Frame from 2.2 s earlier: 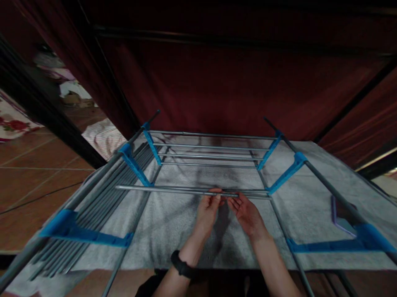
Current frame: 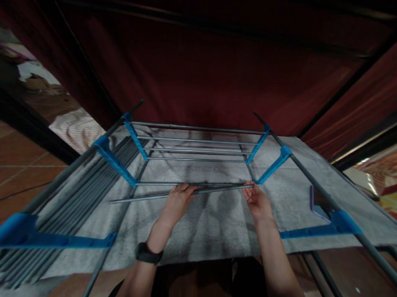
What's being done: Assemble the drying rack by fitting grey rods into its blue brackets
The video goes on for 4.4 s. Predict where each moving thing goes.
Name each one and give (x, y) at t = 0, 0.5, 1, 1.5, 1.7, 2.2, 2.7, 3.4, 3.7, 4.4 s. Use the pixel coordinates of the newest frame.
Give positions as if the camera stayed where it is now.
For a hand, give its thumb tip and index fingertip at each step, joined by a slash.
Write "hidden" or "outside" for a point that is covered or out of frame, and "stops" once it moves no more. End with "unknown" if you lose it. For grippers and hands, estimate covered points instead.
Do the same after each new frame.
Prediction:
grey metal rod: (189, 193) (200, 196) (204, 201) (208, 203) (208, 203) (198, 204) (188, 197) (188, 194) (188, 195) (199, 192)
left hand: (192, 196)/(197, 190) (197, 204)/(206, 194) (202, 207)/(211, 201) (206, 210)/(214, 203) (212, 211)/(212, 203) (211, 209)/(208, 207) (201, 199)/(198, 199) (192, 196)/(190, 195) (194, 197)/(192, 197) (188, 194)/(189, 194)
right hand: (252, 183)/(253, 184) (260, 194)/(259, 188) (268, 199)/(265, 189) (274, 196)/(275, 194) (274, 196)/(278, 197) (270, 194)/(275, 198) (254, 190)/(256, 188) (255, 188)/(258, 187) (255, 188)/(259, 187) (257, 190)/(259, 186)

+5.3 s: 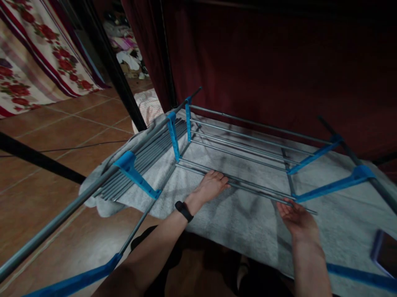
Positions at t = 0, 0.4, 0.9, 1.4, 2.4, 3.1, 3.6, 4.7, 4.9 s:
grey metal rod: (237, 186) (241, 190) (244, 193) (241, 191) (228, 181) (227, 177) (226, 177) (247, 193) (247, 193)
left hand: (229, 186)/(225, 184) (228, 190)/(230, 189) (230, 193)/(232, 193) (233, 193)/(239, 189) (225, 181)/(225, 181) (228, 179)/(227, 178) (226, 180)/(226, 179) (223, 188)/(231, 185) (225, 189)/(233, 187)
right hand: (292, 207)/(293, 201) (296, 211)/(298, 204) (300, 215)/(302, 207) (300, 214)/(302, 207) (294, 198)/(300, 199) (299, 193)/(304, 195) (300, 193)/(304, 194) (270, 200)/(270, 200) (265, 199)/(266, 198)

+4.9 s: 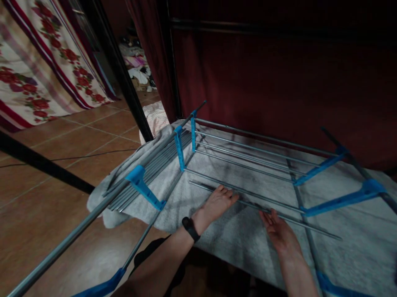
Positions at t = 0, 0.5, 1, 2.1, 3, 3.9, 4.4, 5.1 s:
grey metal rod: (253, 205) (249, 205) (245, 203) (232, 194) (249, 199) (247, 196) (249, 197) (245, 195)
left hand: (230, 201)/(238, 198) (242, 206)/(242, 202) (240, 206)/(242, 201) (229, 195)/(231, 194) (208, 183)/(212, 183) (192, 171)/(191, 169) (195, 172)/(195, 171) (212, 177)/(210, 176)
right hand: (271, 212)/(273, 211) (275, 212)/(276, 210) (284, 215)/(285, 213) (301, 215)/(304, 216) (326, 234)/(339, 235) unknown

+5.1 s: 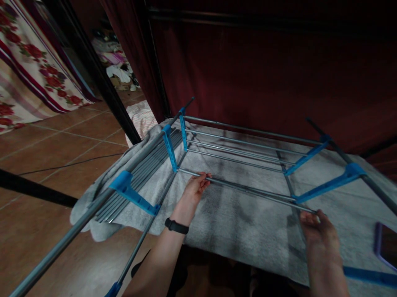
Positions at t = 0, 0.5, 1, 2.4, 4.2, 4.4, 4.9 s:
grey metal rod: (241, 190) (232, 180) (222, 168) (236, 178) (232, 197) stops
left hand: (206, 175)/(204, 174) (228, 177)/(224, 174) (242, 177)/(238, 175) (213, 182)/(212, 181) (233, 200)/(237, 199) (236, 200)/(238, 198) (238, 203)/(241, 202)

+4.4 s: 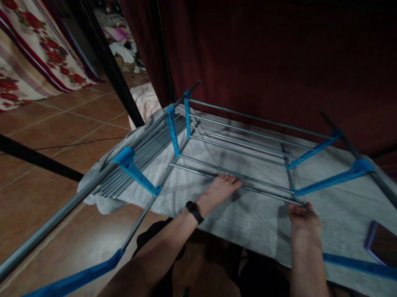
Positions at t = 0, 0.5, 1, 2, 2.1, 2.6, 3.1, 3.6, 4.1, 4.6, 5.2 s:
grey metal rod: (231, 183) (232, 185) (228, 184) (234, 179) (236, 179) (244, 183) (240, 179) (238, 179) (236, 181) (235, 178) (230, 173)
left hand: (235, 188)/(238, 186) (237, 191)/(240, 190) (237, 191)/(243, 188) (219, 173)/(221, 175) (214, 170)/(216, 172) (191, 167)/(191, 164) (183, 157)/(183, 154) (180, 158)/(181, 156) (176, 162)/(177, 157) (176, 160)/(179, 156) (178, 157)/(183, 157)

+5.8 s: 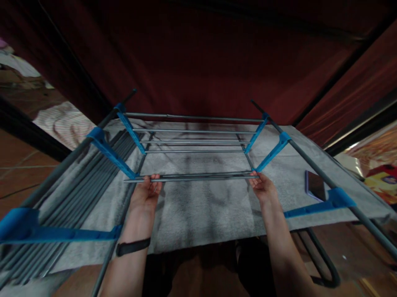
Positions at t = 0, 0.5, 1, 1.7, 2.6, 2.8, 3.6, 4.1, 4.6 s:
grey metal rod: (195, 179) (208, 180) (214, 177) (212, 178) (211, 180) (211, 181) (203, 185) (203, 185) (208, 187)
left hand: (150, 179)/(149, 177) (164, 179)/(159, 177) (172, 178)/(168, 177) (179, 177)/(177, 177) (204, 189)/(208, 180) (197, 188)/(203, 180) (198, 192)/(202, 186) (198, 191)/(202, 189) (200, 194)/(208, 188)
right hand: (258, 176)/(259, 173) (256, 177)/(256, 174) (248, 179)/(249, 174) (233, 179)/(234, 176) (227, 179)/(232, 181) (227, 178)/(230, 181) (230, 178)/(234, 180) (238, 179)/(239, 178) (243, 180)/(243, 177)

